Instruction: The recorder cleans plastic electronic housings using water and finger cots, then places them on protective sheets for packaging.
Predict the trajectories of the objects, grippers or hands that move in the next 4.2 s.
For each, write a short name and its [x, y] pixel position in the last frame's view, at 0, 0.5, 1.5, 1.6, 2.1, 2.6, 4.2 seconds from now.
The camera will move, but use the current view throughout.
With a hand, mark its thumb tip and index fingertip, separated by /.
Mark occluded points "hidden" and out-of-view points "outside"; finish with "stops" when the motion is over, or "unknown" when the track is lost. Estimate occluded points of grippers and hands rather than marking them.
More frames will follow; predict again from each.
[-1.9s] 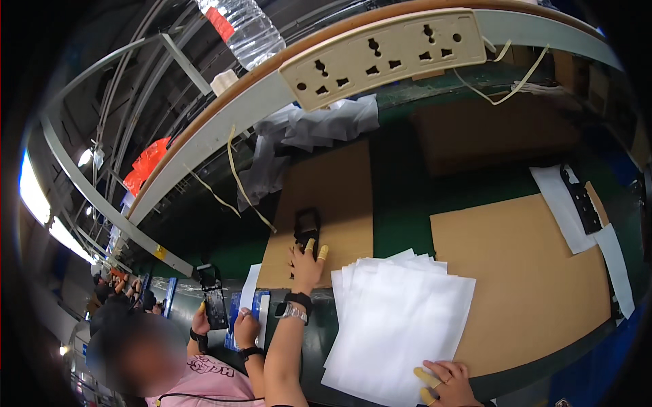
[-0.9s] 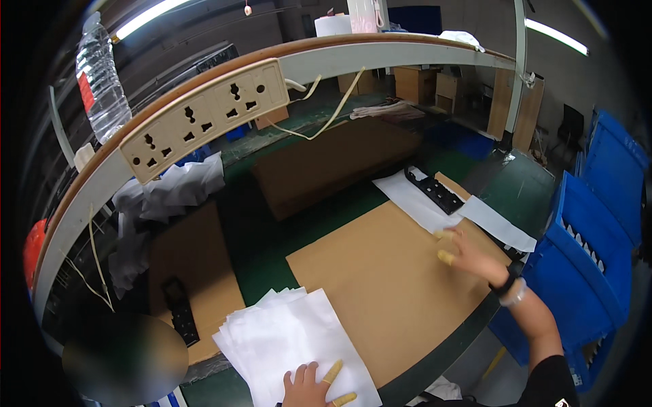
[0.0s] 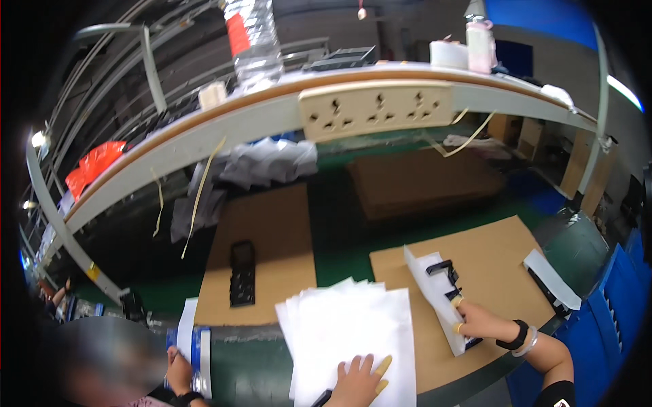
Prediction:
black plastic housing: [454, 302] [438, 321] [446, 318] [455, 319] [473, 329] [504, 308] [318, 266]
white protective sheet: [434, 297] [344, 357] hidden hidden hidden hidden hidden
left hand: [385, 381]/[388, 357] [366, 392]/[375, 372] [384, 382]/[391, 353] [382, 383]/[389, 354] [376, 381]/[386, 352] [386, 378]/[400, 350] [385, 382]/[392, 354]
right hand: [455, 335]/[454, 320] [368, 385]/[362, 370] [445, 346]/[453, 317] [461, 333]/[451, 322] [492, 338]/[445, 346] [538, 315]/[468, 311] [309, 274]/[328, 257]

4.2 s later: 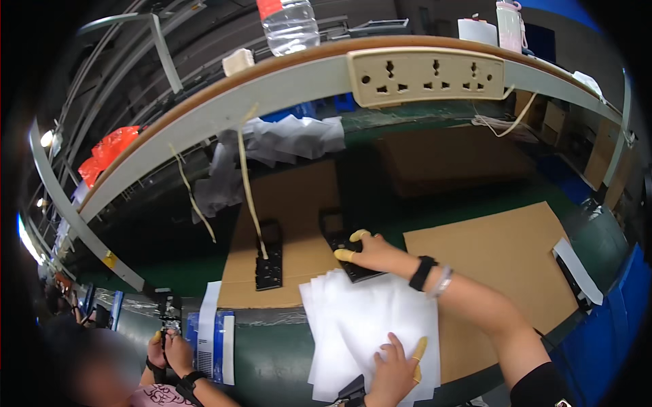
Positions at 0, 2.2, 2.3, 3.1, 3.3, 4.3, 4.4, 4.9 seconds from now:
black plastic housing: [348, 246] [304, 248] stops
black plastic housing: [573, 282] [415, 341] [417, 341] [430, 271] [426, 275] [393, 293] [398, 282] [337, 222]
white protective sheet: [579, 270] [403, 346] [399, 346] hidden hidden hidden hidden hidden
left hand: [412, 368]/[421, 339] [385, 366]/[383, 340] [387, 368]/[385, 345] [420, 376]/[407, 349] [420, 377]/[410, 346] [424, 377]/[412, 352] [421, 376]/[410, 351] [415, 374]/[407, 340]
right hand: [339, 255]/[357, 238] [426, 323]/[405, 309] [421, 330]/[394, 335] [452, 230]/[426, 243] [452, 230]/[423, 240] [422, 331]/[406, 310] [403, 296]/[406, 290] [332, 231]/[335, 227]

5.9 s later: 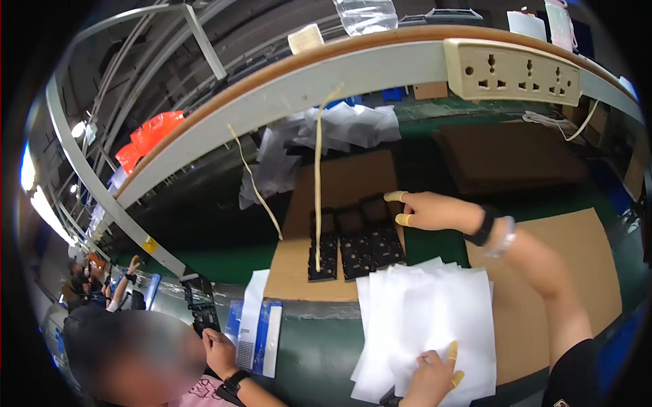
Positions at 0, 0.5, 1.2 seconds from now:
stack of white protective sheets: [426, 331] [426, 331] [435, 350]
left hand: [456, 376]/[452, 344] [420, 377]/[405, 348] [393, 341]/[382, 328]
right hand: [401, 218]/[387, 195] [472, 361]/[459, 347] [443, 355]/[427, 343]

